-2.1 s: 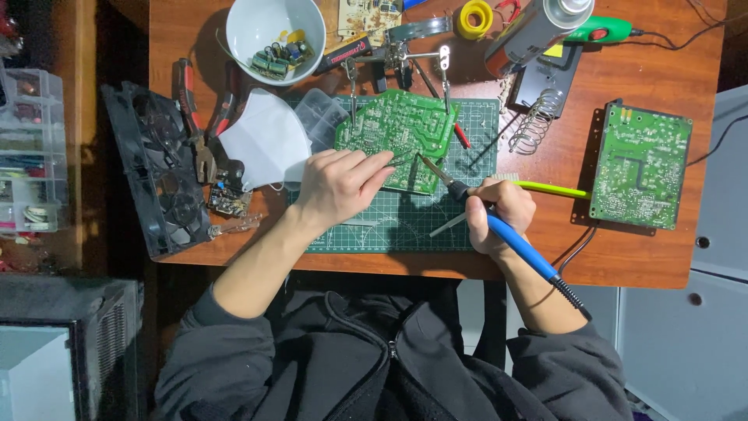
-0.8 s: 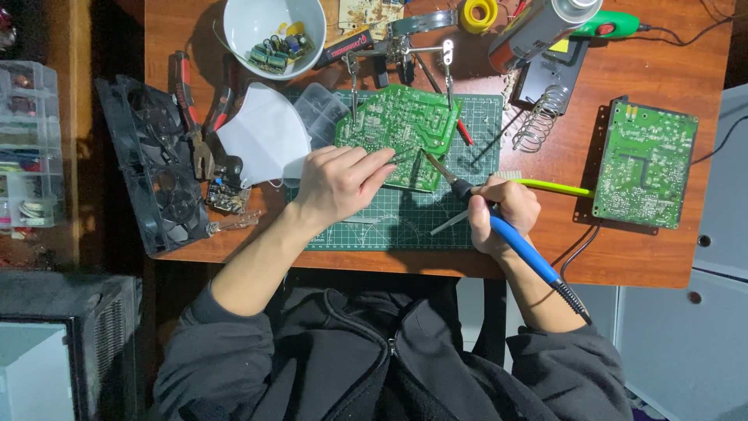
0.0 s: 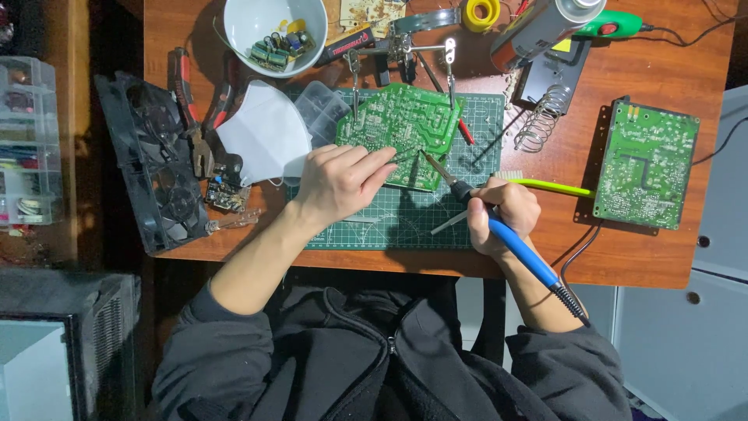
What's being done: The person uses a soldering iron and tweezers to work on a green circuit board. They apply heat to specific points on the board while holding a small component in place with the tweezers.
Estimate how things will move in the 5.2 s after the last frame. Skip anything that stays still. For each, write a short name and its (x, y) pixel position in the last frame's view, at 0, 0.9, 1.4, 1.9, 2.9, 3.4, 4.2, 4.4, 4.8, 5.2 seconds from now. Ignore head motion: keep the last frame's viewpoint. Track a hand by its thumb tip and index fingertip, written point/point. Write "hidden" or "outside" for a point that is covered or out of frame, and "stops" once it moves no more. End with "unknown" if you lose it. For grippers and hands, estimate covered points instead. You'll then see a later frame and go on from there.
blue soldering iron: (501, 229) (499, 233) (501, 230) (503, 228) (502, 227) (506, 226) (513, 240) stops
black tweezers: (395, 157) (398, 157) (396, 157) (396, 157) (396, 158) (396, 157) (367, 210) (381, 218) (394, 209) (400, 208)
left hand: (392, 165)/(395, 155) (393, 165)/(395, 155) (392, 165)/(395, 156) (392, 164)/(394, 155) (392, 165)/(393, 156) (392, 164)/(393, 156) (367, 214)/(374, 206) (384, 218)/(385, 214) (396, 215)/(398, 209) (398, 216)/(399, 207)
right hand: (474, 201)/(472, 201) (470, 200)/(471, 203) (474, 199)/(472, 198) (477, 199)/(475, 200) (476, 197)/(473, 196) (479, 196)/(476, 194) (490, 213)/(483, 206) (490, 213)/(483, 208) (490, 211)/(483, 209) (486, 208)/(479, 203)

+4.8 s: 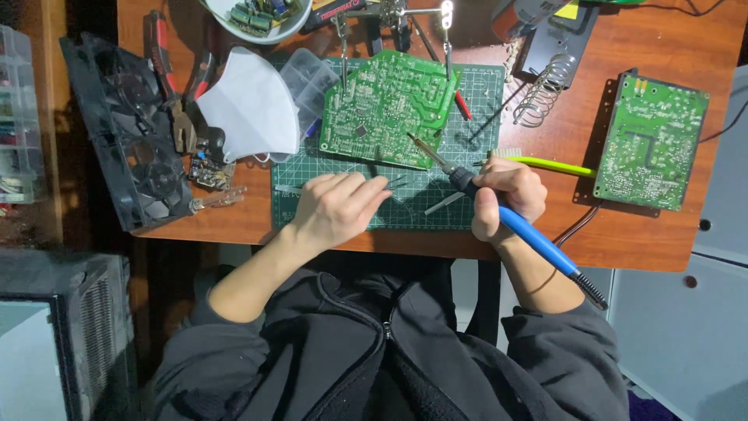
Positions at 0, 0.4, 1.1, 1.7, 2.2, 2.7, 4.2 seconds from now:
black tweezers: (385, 187) (390, 187) (391, 187) (393, 187) (394, 186) (392, 186) (386, 135)
left hand: (387, 193)/(388, 187) (389, 194)/(390, 185) (389, 195)/(391, 187) (391, 193)/(393, 185) (392, 193)/(394, 186) (387, 191)/(390, 182) (382, 143)/(382, 135)
right hand: (483, 188)/(476, 186) (479, 184)/(473, 180) (481, 182)/(472, 178) (481, 179)/(474, 175) (478, 179)/(471, 175) (486, 176)/(479, 174) (478, 167)/(474, 170)

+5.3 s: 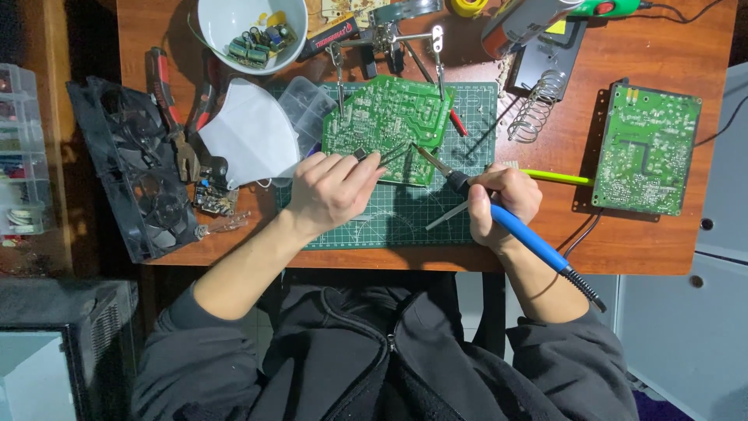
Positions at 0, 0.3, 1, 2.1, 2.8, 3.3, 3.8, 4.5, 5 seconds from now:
black tweezers: (383, 160) (381, 161) (378, 157) (376, 154) (379, 157) (378, 157) (377, 158) (377, 159) (364, 154)
left hand: (381, 169)/(380, 159) (379, 168)/(380, 157) (377, 166)/(375, 154) (375, 163)/(373, 154) (378, 165)/(376, 156) (379, 163)/(375, 155) (378, 163)/(376, 156) (378, 165)/(378, 157) (365, 160)/(363, 149)

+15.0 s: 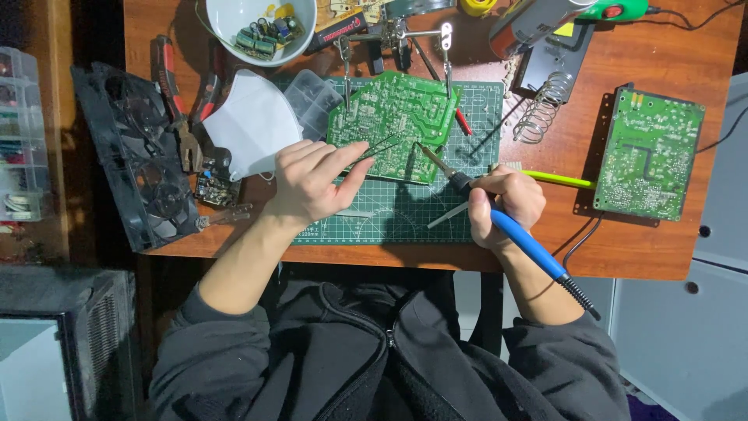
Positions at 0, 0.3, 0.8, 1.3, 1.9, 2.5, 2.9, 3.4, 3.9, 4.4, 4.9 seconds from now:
blue soldering iron: (505, 223) (507, 225) (510, 229) (529, 242) (517, 244) (515, 238) (518, 236) (522, 229) stops
black tweezers: (369, 151) (370, 152) (351, 138) (393, 208) (409, 207) (409, 207) (404, 207) (384, 165) (377, 158) (384, 157) (384, 157)
left hand: (369, 159)/(370, 147) (370, 159)/(369, 148) (354, 142)/(347, 131) (395, 214)/(391, 206) (409, 212)/(399, 210) (404, 210)/(401, 208) (401, 212)/(398, 207) (385, 170)/(380, 161) (379, 165)/(376, 156) (383, 165)/(380, 156) (384, 168)/(381, 159)
right hand: (477, 192)/(472, 190) (478, 192)/(473, 191) (485, 200)/(476, 191) (514, 225)/(498, 208) (491, 220)/(479, 211) (493, 212)/(482, 206) (501, 210)/(489, 202) (507, 201)/(494, 194) (501, 196)/(492, 194) stops

